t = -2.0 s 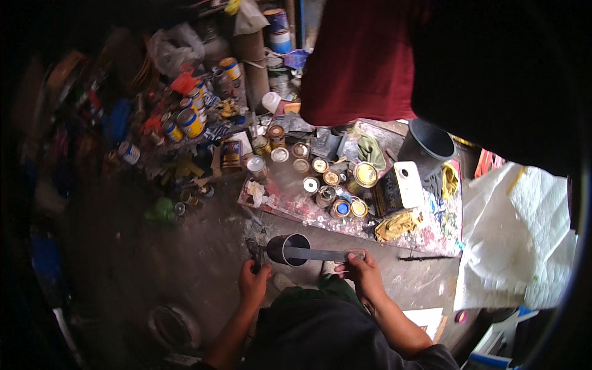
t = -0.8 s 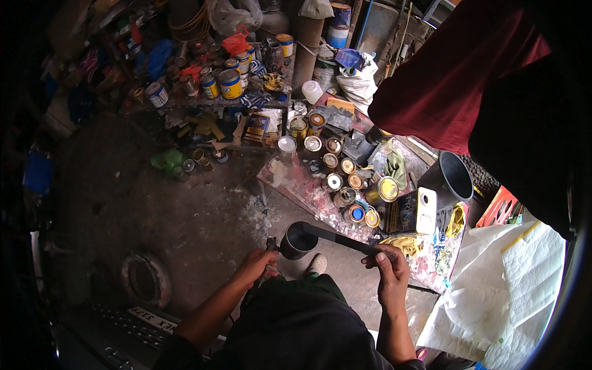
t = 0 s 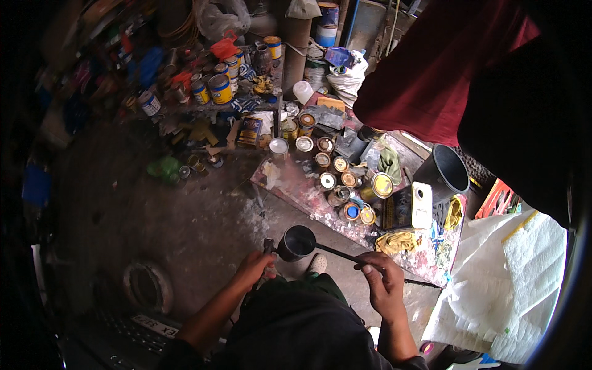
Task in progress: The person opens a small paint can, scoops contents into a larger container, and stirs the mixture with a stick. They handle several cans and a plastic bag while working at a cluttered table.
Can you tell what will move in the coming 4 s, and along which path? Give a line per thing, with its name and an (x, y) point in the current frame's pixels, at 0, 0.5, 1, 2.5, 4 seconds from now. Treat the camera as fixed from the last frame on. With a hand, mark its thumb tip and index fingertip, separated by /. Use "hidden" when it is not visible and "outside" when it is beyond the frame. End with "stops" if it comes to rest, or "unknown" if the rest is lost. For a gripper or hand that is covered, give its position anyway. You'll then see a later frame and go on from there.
spray gun with metal cup: (291, 244) (309, 264) (318, 254) (326, 244) (333, 253)
flat metal stirring stick: (339, 253) (334, 251) (332, 238) (355, 223) (372, 232)
rectangular thinner can: (409, 207) (409, 207) (414, 206) (385, 263) (384, 261)
left hand: (271, 256)/(271, 259) (288, 266)/(287, 264) (297, 257)/(299, 256) (302, 251)/(299, 254) (314, 263)/(306, 260)
right hand: (362, 268)/(362, 261) (336, 261)/(335, 243) (410, 225)/(435, 224) (390, 298)/(400, 247) (381, 296)/(363, 239)

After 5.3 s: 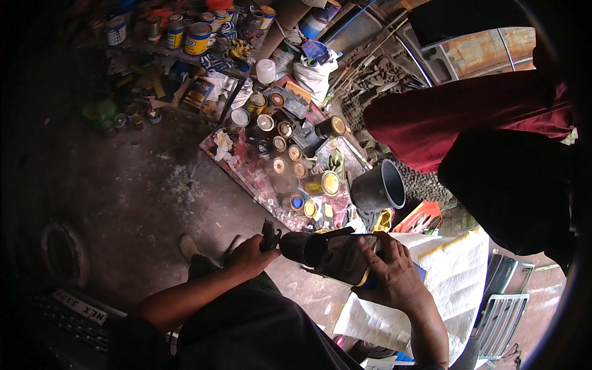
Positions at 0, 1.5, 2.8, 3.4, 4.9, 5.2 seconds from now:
spray gun with metal cup: (295, 246) (242, 220) (242, 231) (236, 227) (223, 219) (226, 222)
flat metal stirring stick: (337, 233) (250, 197) (307, 240) (304, 243) (301, 239) (295, 243)
rectangular thinner can: (356, 261) (355, 210) stops
left hand: (276, 253)/(264, 248) (230, 230)/(233, 226) (225, 239)/(217, 235) (217, 237)/(209, 226) (204, 229)/(196, 216) (204, 232)/(197, 219)
right hand: (359, 291)/(359, 239) (342, 219)/(365, 225) (311, 255)/(311, 241) (304, 263)/(309, 243) (306, 258)/(310, 238) (297, 267)/(301, 243)

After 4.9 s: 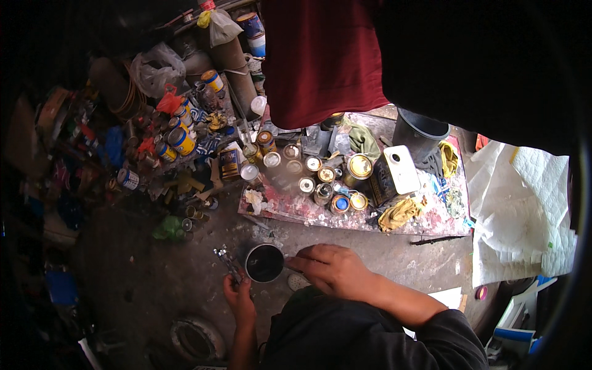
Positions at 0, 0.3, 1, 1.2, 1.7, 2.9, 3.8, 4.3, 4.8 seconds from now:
spray gun with metal cup: (260, 265) (263, 266) (260, 266) (257, 268) (256, 265) (222, 213) (205, 221) (200, 237) (140, 249)
flat metal stirring stick: (286, 265) (287, 268) (283, 278) (257, 282) (248, 280) hidden hidden hidden hidden
round translucent cup lid: (249, 171) (249, 171) (249, 171) (249, 171) (249, 171) (249, 171) (247, 171) (229, 185) (127, 246)
left hand: (246, 280)/(239, 273) (247, 282)/(240, 275) (248, 285)/(248, 286) (244, 288)/(250, 289) (242, 285)/(249, 285) (213, 228)/(220, 225) (197, 234)/(205, 233) (193, 254)/(200, 253) (146, 266)/(156, 264)
right hand: (306, 276)/(290, 262) (303, 286)/(289, 268) (300, 284)/(294, 277) (297, 287)/(292, 282) (282, 288)/(275, 283) (367, 180)/(370, 175) (257, 185)/(250, 175) (238, 196)/(225, 174) (140, 254)/(129, 237)

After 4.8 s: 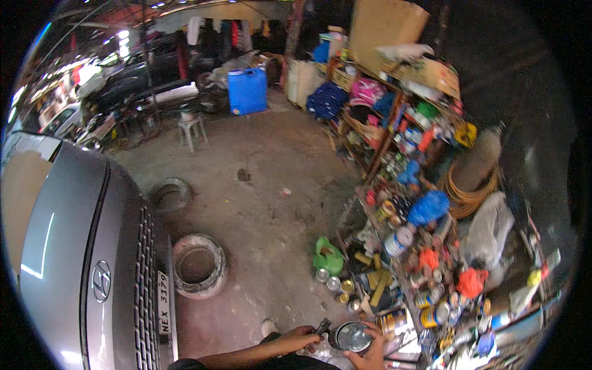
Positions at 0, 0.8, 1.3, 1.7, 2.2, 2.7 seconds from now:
spray gun with metal cup: (344, 338) (240, 204) (204, 148) (183, 136) (169, 130) (158, 128)
round translucent cup lid: (353, 336) hidden hidden (184, 128) (168, 123) (156, 123)
left hand: (320, 338)/(320, 341) (238, 213)/(243, 222) (203, 157)/(207, 162) (179, 135)/(182, 138) (167, 129)/(169, 132) (154, 127)/(157, 131)
right hand: (342, 352)/(362, 331) (236, 196)/(236, 191) (202, 137)/(199, 132) (160, 76)/(156, 74) (177, 71)/(176, 69) (169, 97)/(167, 101)

